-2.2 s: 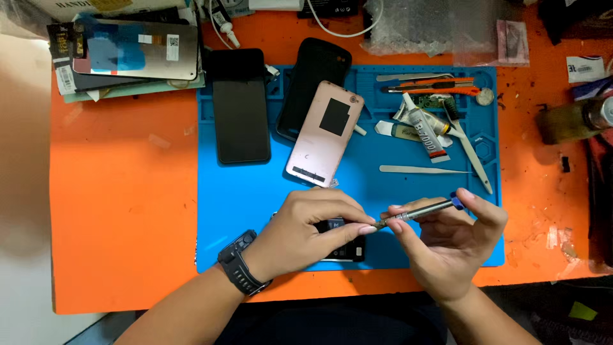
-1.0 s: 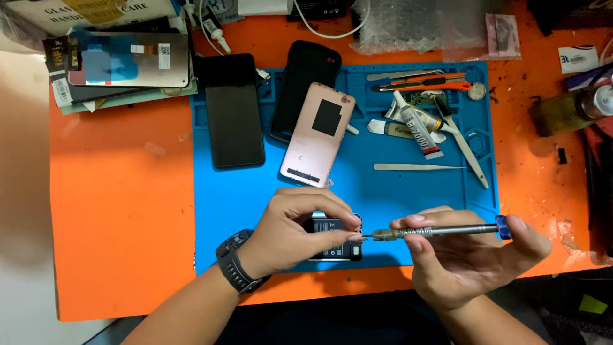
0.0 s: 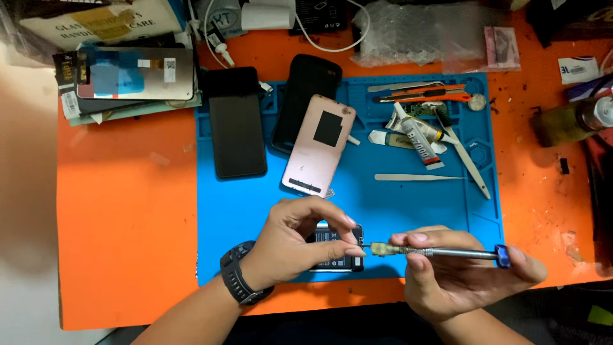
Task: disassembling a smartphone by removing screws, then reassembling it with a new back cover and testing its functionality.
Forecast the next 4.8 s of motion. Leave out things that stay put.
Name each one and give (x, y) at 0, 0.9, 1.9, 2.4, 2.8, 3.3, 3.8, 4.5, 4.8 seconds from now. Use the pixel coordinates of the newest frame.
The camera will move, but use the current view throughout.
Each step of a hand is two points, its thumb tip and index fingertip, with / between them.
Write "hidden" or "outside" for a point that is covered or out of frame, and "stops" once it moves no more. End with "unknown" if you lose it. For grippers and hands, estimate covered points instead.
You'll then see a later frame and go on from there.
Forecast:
silver precision screwdriver with blue cap: (438, 252) (434, 262) (436, 263) (411, 236) (394, 229) (384, 230) (381, 229) (406, 223) (406, 231)
left hand: (355, 252)/(352, 225) (354, 255)/(352, 232) (354, 258)/(352, 234) (351, 269)/(351, 234) (353, 274)/(352, 235) (353, 274)/(352, 234) (350, 275)/(353, 234) (362, 242)/(357, 230) (361, 243)/(363, 234)
right hand: (415, 256)/(501, 253) (412, 260)/(493, 264) (416, 265)/(497, 265) (395, 239)/(447, 241) (384, 236)/(420, 227) (381, 240)/(410, 232) (380, 236)/(399, 227) (389, 232)/(447, 213) (383, 239)/(445, 228)

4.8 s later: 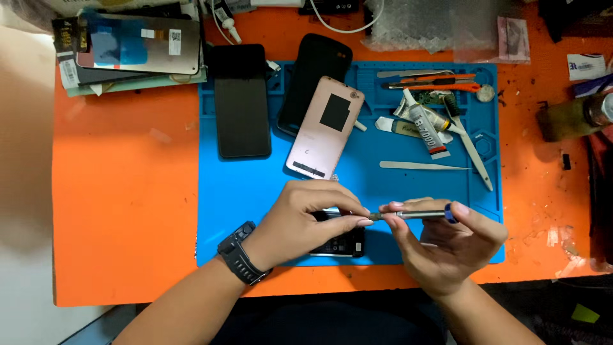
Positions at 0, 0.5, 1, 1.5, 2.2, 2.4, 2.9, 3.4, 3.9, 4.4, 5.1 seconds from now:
silver precision screwdriver with blue cap: (414, 215) (444, 225) (446, 241) (441, 244) (443, 228) (447, 231) (402, 225) (383, 222) (382, 221) (397, 215) (434, 230)
left hand: (367, 225)/(370, 216) (363, 217)/(370, 212) (364, 240)/(365, 223) (362, 233)/(365, 221) (369, 253)/(373, 193) (353, 276)/(362, 200) (356, 249)/(355, 203) (356, 249)/(353, 205) (354, 249)/(353, 205) (362, 257)/(356, 200) (371, 230)/(373, 223)
right hand: (389, 223)/(455, 210) (424, 225)/(505, 222) (424, 243)/(516, 244) (419, 248)/(517, 245) (427, 230)/(498, 230) (435, 230)/(508, 231) (386, 229)/(436, 225) (381, 239)/(408, 225) (379, 228)/(402, 226) (381, 229)/(429, 209) (408, 233)/(486, 234)

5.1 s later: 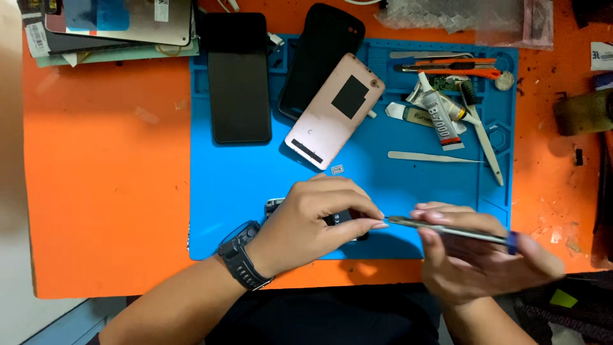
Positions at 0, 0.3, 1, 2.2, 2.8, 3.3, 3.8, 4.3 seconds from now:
silver precision screwdriver with blue cap: (452, 231) (446, 243) (441, 253) (434, 240) (412, 231) (397, 239) (398, 230) (397, 233)
left hand: (382, 227)/(384, 220) (378, 225)/(378, 221) (375, 226)/(376, 220) (371, 227)/(374, 219) (356, 256)/(357, 224) stops
right hand: (420, 231)/(516, 241) (421, 241)/(502, 248) (418, 253)/(441, 245) (451, 253)/(416, 235) (389, 231)/(454, 235) (381, 243)/(415, 242) (387, 237)/(429, 231) (386, 242)/(416, 233)

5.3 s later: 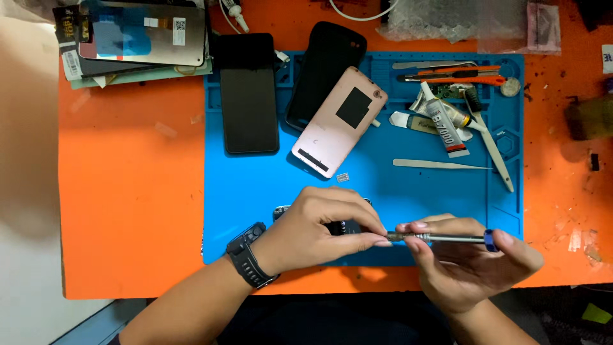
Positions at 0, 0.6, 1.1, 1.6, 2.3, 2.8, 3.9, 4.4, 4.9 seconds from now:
silver precision screwdriver with blue cap: (442, 238) (467, 250) (464, 249) (462, 247) (458, 237) (428, 249) (403, 246) (401, 254) (405, 254)
left hand: (384, 245)/(388, 238) (381, 241)/(386, 235) (381, 240)/(387, 235) (380, 235)/(384, 228) (385, 269)/(383, 195) (364, 241)/(364, 223) (358, 240)/(364, 222) (357, 241)/(366, 226) (347, 246)/(360, 201)
right hand: (407, 246)/(496, 235) (439, 248)/(538, 256) (430, 249)/(532, 253) (431, 240)/(535, 257) (436, 236)/(521, 243) (408, 249)/(469, 255) (395, 250)/(429, 253) (379, 256)/(423, 257) (384, 250)/(435, 256)

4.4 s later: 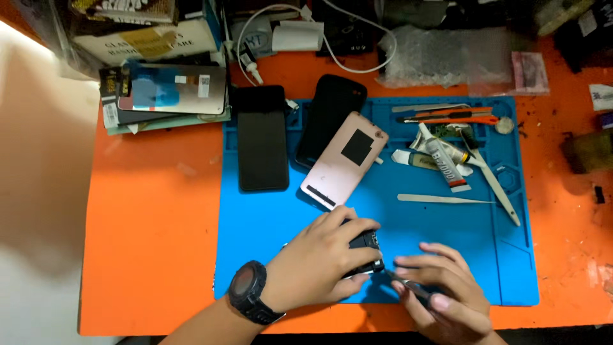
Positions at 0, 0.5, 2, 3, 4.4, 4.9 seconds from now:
silver precision screwdriver with blue cap: (412, 287) (416, 287) (436, 238) (454, 269) (439, 279) (427, 281)
left hand: (368, 274)/(376, 259) (358, 279)/(369, 233) (371, 271)/(375, 253) (368, 264)/(376, 254) (374, 296)/(378, 240) (366, 278)/(379, 253)
right hand: (391, 290)/(433, 289) (395, 284)/(445, 288) (415, 249)/(484, 212) (426, 265)/(518, 272) (406, 272)/(489, 286) (400, 281)/(461, 284)

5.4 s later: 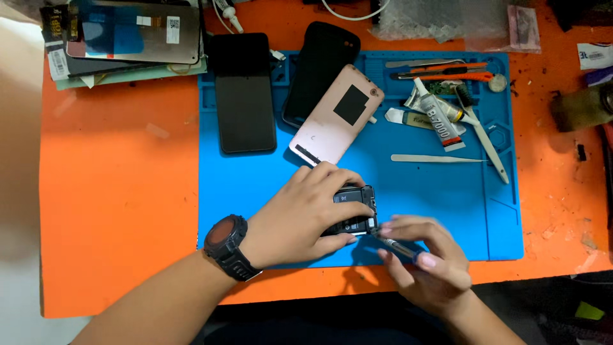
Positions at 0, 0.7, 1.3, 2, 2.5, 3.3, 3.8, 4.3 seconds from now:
silver precision screwdriver with blue cap: (400, 248) (399, 243) (393, 248) (396, 244) (431, 232) (519, 192) (507, 197) (414, 124)
opened smartphone with exposed battery: (333, 212) (333, 213) (330, 216) (330, 216) (334, 217) (310, 237) (334, 233) (335, 238)
left hand: (357, 239)/(370, 213) (356, 239)/(370, 213) (353, 244)/(366, 201) (355, 244)/(369, 196) (353, 248)/(374, 208) (358, 273)/(300, 200) (349, 257)/(346, 216) (376, 186)/(367, 160)
right hand: (379, 254)/(421, 253) (379, 245)/(421, 250) (381, 251)/(406, 248) (373, 247)/(407, 244) (408, 246)/(472, 220) (497, 188)/(587, 178) (483, 194)/(572, 184) (401, 138)/(454, 83)

